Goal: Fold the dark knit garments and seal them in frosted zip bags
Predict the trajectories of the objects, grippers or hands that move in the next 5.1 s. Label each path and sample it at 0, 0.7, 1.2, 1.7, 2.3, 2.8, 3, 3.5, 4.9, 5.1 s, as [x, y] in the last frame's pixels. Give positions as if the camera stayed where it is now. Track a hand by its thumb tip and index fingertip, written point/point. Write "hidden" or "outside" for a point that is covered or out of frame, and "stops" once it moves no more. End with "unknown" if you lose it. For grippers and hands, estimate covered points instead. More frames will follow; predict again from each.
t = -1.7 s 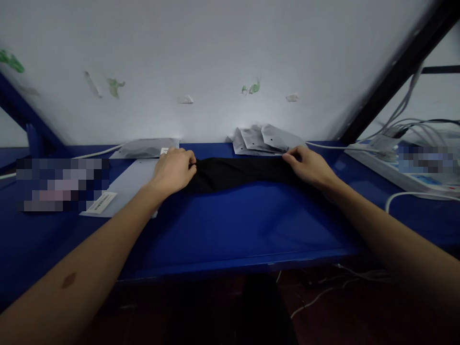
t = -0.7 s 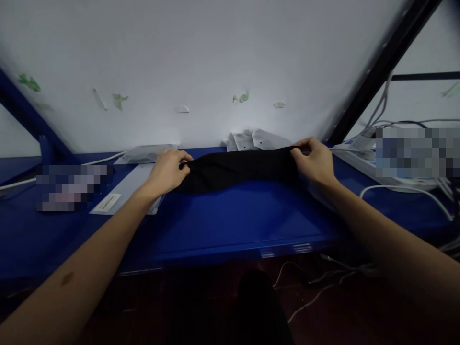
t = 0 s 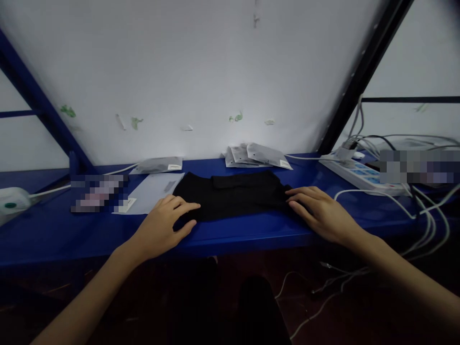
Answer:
black knit garment: [237, 195] [238, 195] [237, 197] [235, 199] [241, 203] [239, 208] [237, 202] [237, 209] stops
left hand: [194, 220]/[200, 209] [194, 221]/[198, 217] [194, 222]/[193, 220] [194, 222]/[189, 223] [215, 194]/[216, 192] [212, 176]/[215, 177] [211, 164]/[212, 161] [216, 179]/[213, 178] stops
right hand: [291, 205]/[286, 205] [290, 206]/[283, 204] [291, 206]/[289, 208] [291, 208]/[296, 215] [273, 189]/[267, 185] [270, 178]/[269, 178] [262, 154]/[257, 153] [256, 173]/[253, 175] [262, 172]/[260, 172] [262, 172]/[260, 172]

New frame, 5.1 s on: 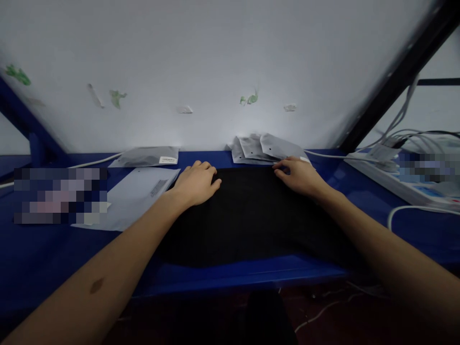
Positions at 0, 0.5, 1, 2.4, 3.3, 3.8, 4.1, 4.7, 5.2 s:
left hand: [220, 179]/[216, 175] [218, 176]/[213, 179] [211, 174]/[211, 172] [215, 185]/[214, 187] [218, 181]/[215, 182] [226, 181]/[217, 183] [228, 191]/[218, 182] [227, 191]/[218, 182] [224, 187]/[219, 175]
right hand: [276, 170]/[272, 170] [279, 166]/[272, 166] [277, 169]/[273, 168] [270, 177]/[273, 178] [272, 173]/[275, 174] [269, 172]/[275, 173] [269, 183]/[273, 175] [269, 182]/[272, 175] [273, 178]/[276, 170]

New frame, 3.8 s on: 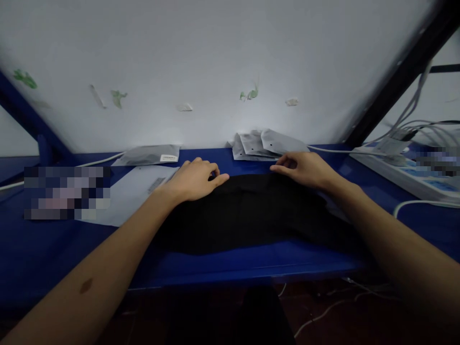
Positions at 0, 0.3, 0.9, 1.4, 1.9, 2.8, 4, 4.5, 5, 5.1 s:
black knit garment: [246, 211] [246, 211] [247, 211] [246, 207] [243, 211] [234, 192] [238, 188] stops
left hand: [226, 178]/[218, 180] [229, 188]/[219, 180] [228, 189]/[219, 179] [223, 184]/[219, 172] [167, 251]/[179, 252] [182, 180]/[183, 184] stops
right hand: [271, 169]/[277, 170] [271, 180]/[275, 172] [271, 179]/[274, 172] [275, 175]/[278, 167] [347, 249]/[330, 243] [285, 171]/[283, 174] [293, 172]/[290, 172] stops

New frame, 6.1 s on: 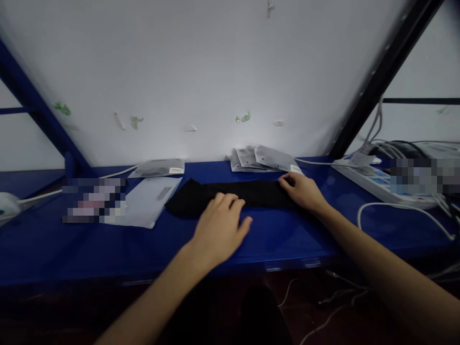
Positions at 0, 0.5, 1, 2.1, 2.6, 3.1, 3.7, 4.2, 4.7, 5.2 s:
black knit garment: [236, 194] [254, 197] [229, 199] [263, 205] [260, 201] [258, 201] [261, 212] [236, 206] [235, 208] [230, 197]
frosted zip bag with white label: [144, 201] [144, 201] [144, 201] [144, 201] [150, 196] [208, 182] [211, 180] [210, 180] [215, 179] [217, 176]
left hand: [244, 214]/[240, 203] [266, 231]/[257, 218] [281, 252]/[266, 235] [273, 242]/[263, 237] [171, 195]/[165, 194] [213, 193]/[215, 191] [215, 189]/[215, 190] [216, 194]/[218, 193] [218, 179]/[217, 182] [215, 189]/[216, 190]
right hand: [280, 181]/[278, 181] [300, 170]/[292, 172] [222, 172]/[222, 170] [254, 186]/[250, 182] [257, 183]/[255, 175] [256, 182]/[253, 178] [253, 191]/[244, 183] [234, 181]/[226, 179] [227, 200]/[222, 202] [222, 191]/[218, 193]

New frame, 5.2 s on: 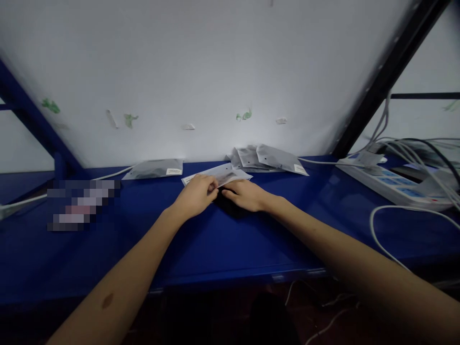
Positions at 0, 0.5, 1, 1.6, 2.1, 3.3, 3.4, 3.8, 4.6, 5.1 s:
black knit garment: [231, 199] [221, 184] [222, 197] [212, 185] [218, 184] [228, 183] [228, 182] hidden hidden hidden
frosted zip bag with white label: [218, 177] [213, 182] [222, 178] [220, 174] [216, 174] [220, 178] [220, 178] [214, 177] [212, 173] [190, 201]
left hand: [215, 191]/[216, 192] [214, 213]/[210, 215] [203, 200]/[205, 199] [197, 190]/[205, 185] [209, 191]/[201, 183] [198, 196]/[208, 187] [200, 193]/[206, 190] [207, 190]/[209, 193] [192, 167]/[191, 174] [211, 194]/[212, 180]
right hand: [223, 193]/[219, 195] [219, 194]/[217, 197] [216, 208]/[209, 205] [216, 187]/[213, 195] [238, 184]/[233, 176] [247, 171]/[247, 174] [246, 171]/[244, 168] [210, 193]/[211, 190] [242, 172]/[242, 173] [232, 180]/[229, 180]

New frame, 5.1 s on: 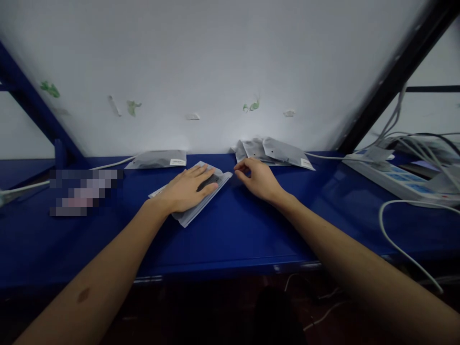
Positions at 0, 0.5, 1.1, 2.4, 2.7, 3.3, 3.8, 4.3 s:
frosted zip bag with white label: [194, 192] [192, 193] [195, 222] [170, 151] [158, 152] stops
frosted zip bag with dark contents: [287, 153] [287, 153] [287, 153] [287, 153] [287, 153] [285, 151] [268, 143] [227, 183]
left hand: [216, 185]/[216, 171] [219, 188]/[216, 174] [199, 180]/[196, 180] [186, 143]/[185, 140] [236, 182]/[234, 183] [231, 185]/[232, 184] [234, 180]/[235, 178] [221, 175]/[230, 172]
right hand: [237, 172]/[234, 171] [237, 174]/[234, 177] [237, 174]/[236, 178] [236, 171]/[234, 174] [242, 169]/[240, 173] [285, 167]/[304, 157] [283, 150]/[283, 148] [236, 179]/[237, 184]

